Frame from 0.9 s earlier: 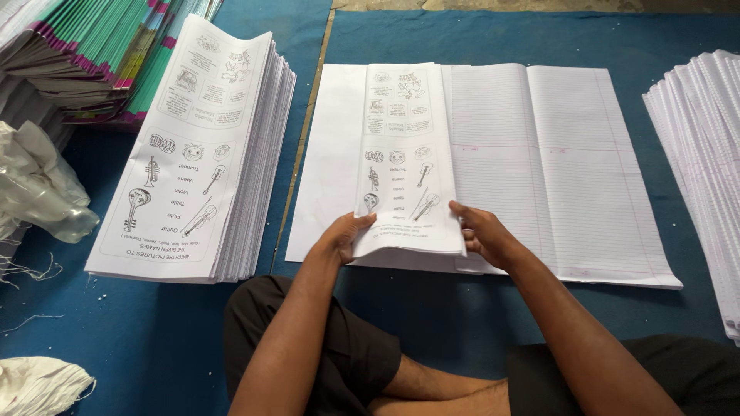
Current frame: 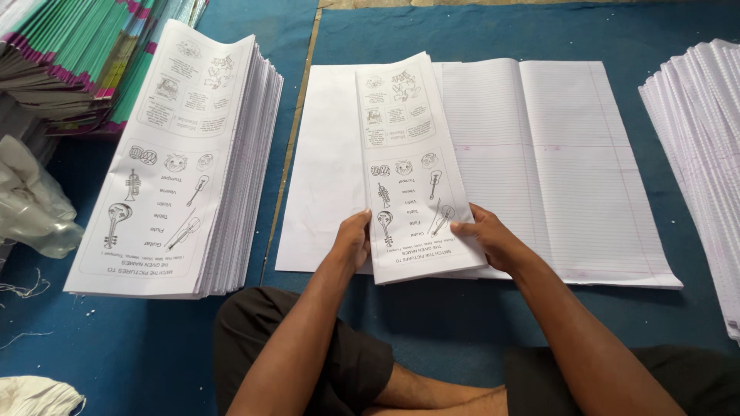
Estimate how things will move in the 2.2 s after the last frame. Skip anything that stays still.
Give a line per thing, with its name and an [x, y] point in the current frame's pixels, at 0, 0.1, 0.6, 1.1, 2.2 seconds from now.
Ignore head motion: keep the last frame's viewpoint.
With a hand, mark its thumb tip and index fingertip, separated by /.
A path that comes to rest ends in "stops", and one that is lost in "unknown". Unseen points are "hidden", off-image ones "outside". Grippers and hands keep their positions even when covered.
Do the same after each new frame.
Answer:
folded white paper booklet with printed instrument drawings: [408, 161] [410, 162] [413, 164] [416, 138] [428, 110]
left hand: [368, 208]/[383, 212] [371, 206]/[385, 209] [380, 209]/[388, 213] [371, 167]/[385, 176] [367, 107]/[382, 110]
right hand: [452, 224]/[451, 210] [454, 228]/[453, 214] [447, 228]/[450, 221] [457, 215]/[455, 196] [465, 113]/[469, 95]

